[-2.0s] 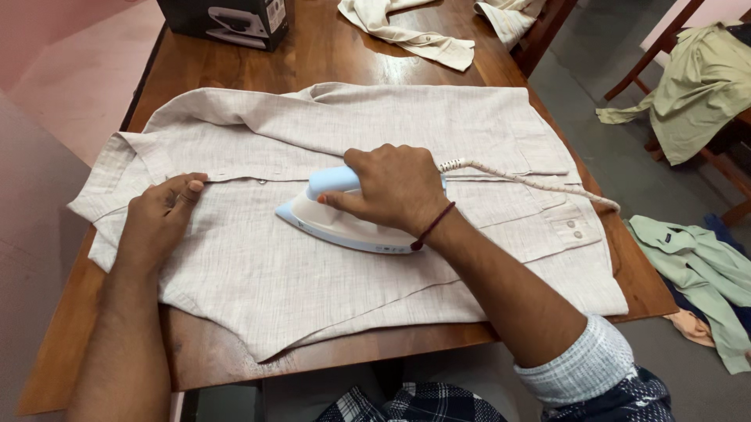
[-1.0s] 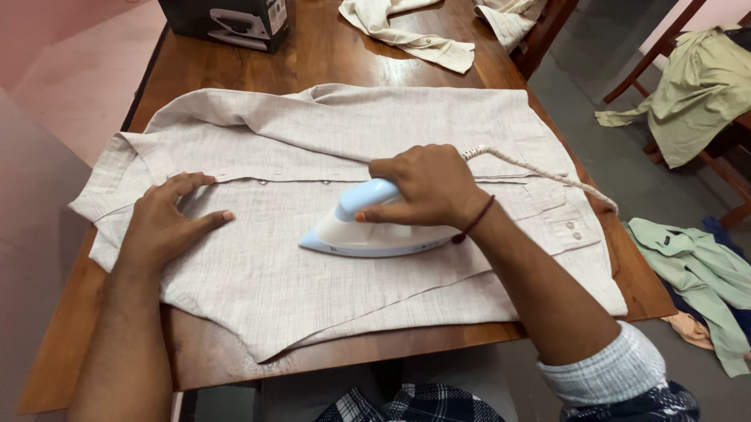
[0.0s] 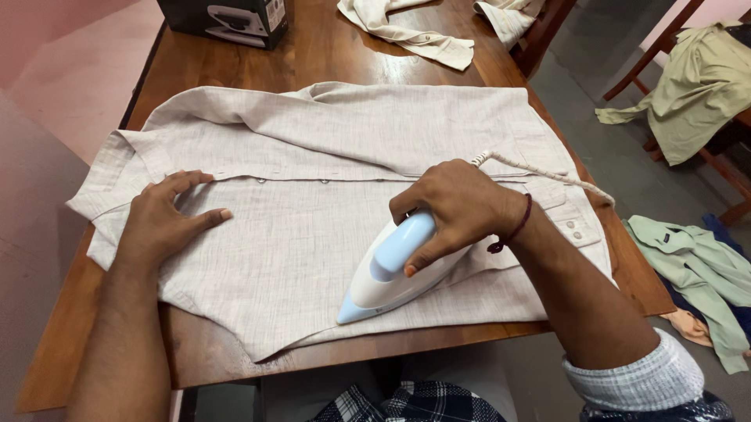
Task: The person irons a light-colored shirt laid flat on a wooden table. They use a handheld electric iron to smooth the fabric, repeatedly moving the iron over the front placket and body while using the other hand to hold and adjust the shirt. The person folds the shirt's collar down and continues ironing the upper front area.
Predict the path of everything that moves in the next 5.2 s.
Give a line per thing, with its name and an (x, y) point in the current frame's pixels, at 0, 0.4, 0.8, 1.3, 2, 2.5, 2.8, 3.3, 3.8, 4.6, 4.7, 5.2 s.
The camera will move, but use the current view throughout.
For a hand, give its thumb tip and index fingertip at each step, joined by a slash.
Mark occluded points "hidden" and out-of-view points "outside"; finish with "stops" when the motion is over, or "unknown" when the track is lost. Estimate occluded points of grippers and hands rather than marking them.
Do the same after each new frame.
white and blue electric iron: (401, 267) (385, 221) (386, 221) (409, 224) (454, 244) (480, 215) (484, 217) (496, 218) (499, 224) (434, 231) (373, 232) (254, 237)
left hand: (233, 220)/(210, 182) (233, 221)/(209, 182) (233, 221)/(208, 182) (233, 221)/(210, 181) (233, 219)/(208, 181) (232, 220)/(208, 180) (233, 221)/(207, 181) (233, 222)/(207, 179) (233, 222)/(209, 182) (192, 174)/(190, 164) (175, 163)/(186, 162) (131, 161)/(184, 165)
right hand: (409, 278)/(413, 231) (361, 209)/(401, 186) (363, 208)/(395, 187) (387, 213)/(416, 188) (446, 240)/(470, 214) (457, 191)/(497, 182) (465, 194)/(499, 188) (474, 195)/(510, 189) (481, 208)/(512, 195) (428, 224)/(442, 193) (368, 224)/(390, 187) (216, 234)/(258, 201)

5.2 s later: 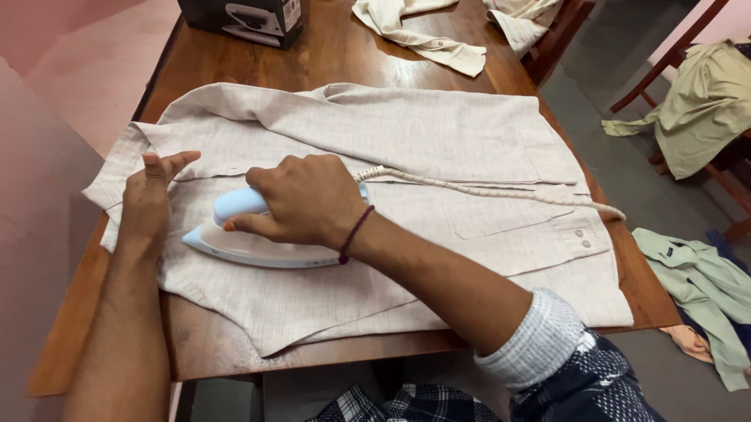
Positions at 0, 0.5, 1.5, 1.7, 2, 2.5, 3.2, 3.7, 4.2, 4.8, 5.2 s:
white and blue electric iron: (265, 234) (276, 255) (329, 298) (333, 282) (345, 263) (366, 290) (391, 266) (404, 270) (396, 246) (397, 238) (408, 278)
left hand: (146, 153)/(196, 158) (178, 162)/(205, 171) (183, 162)/(205, 172) (187, 164)/(206, 172) (192, 167)/(207, 173) (198, 168)/(207, 173) (194, 168)/(206, 174) (194, 167)/(205, 174) (246, 224)/(219, 178) (248, 227)/(221, 176) (249, 230)/(224, 178)
right hand: (228, 231)/(271, 199) (238, 258)/(284, 226) (309, 315)/(345, 266) (307, 287)/(345, 249) (318, 265)/(358, 231) (349, 296)/(388, 256) (368, 264)/(406, 236) (383, 273)/(415, 240) (372, 243)/(410, 218) (366, 223)/(408, 205) (386, 270)/(428, 248)

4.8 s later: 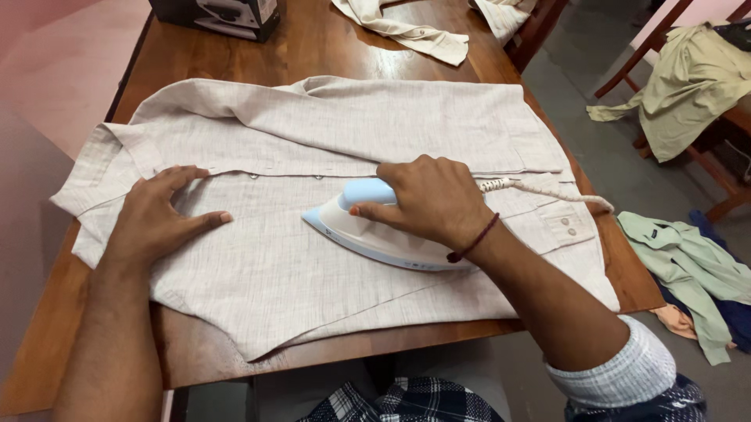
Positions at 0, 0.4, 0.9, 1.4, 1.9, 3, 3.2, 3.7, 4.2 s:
white and blue electric iron: (383, 230) (394, 268) (428, 270) (477, 269) (521, 260) (315, 227) (346, 221) (386, 211) (431, 210)
left hand: (233, 226)/(205, 176) (235, 230)/(208, 178) (233, 227)/(207, 177) (232, 227)/(206, 177) (234, 225)/(206, 176) (205, 191)/(199, 173) stops
right hand: (351, 216)/(392, 197) (372, 261)/(413, 239) (405, 261)/(440, 237) (460, 265)/(485, 238) (507, 253)/(527, 230) (283, 226)/(323, 196) (318, 215)/(357, 191) (362, 200)/(393, 183) (415, 203)/(440, 185)

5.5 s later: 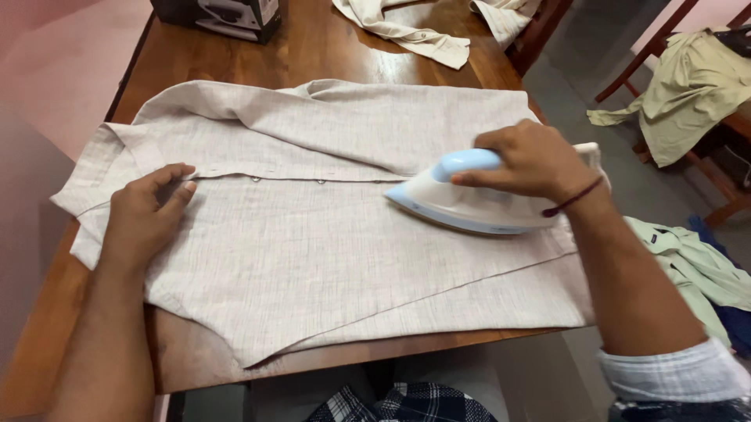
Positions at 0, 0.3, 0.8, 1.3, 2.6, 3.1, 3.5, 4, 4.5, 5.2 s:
white and blue electric iron: (472, 197) (344, 232) (238, 249) (232, 243) (236, 240) (257, 253) (285, 284) (298, 293) (314, 307) (329, 289)
left hand: (194, 184)/(190, 168) (148, 154)/(161, 148) (81, 146)/(147, 145) (87, 149)/(153, 149) (134, 155)/(177, 164) (157, 158)/(182, 168) stops
right hand: (459, 180)/(481, 162) (320, 231)/(353, 197) (188, 249)/(244, 214) (179, 241)/(235, 210) (182, 235)/(242, 208) (212, 256)/(268, 222) (249, 290)/(305, 250) (267, 300)/(320, 261) (291, 320)/(338, 271) (300, 297)/(350, 262)

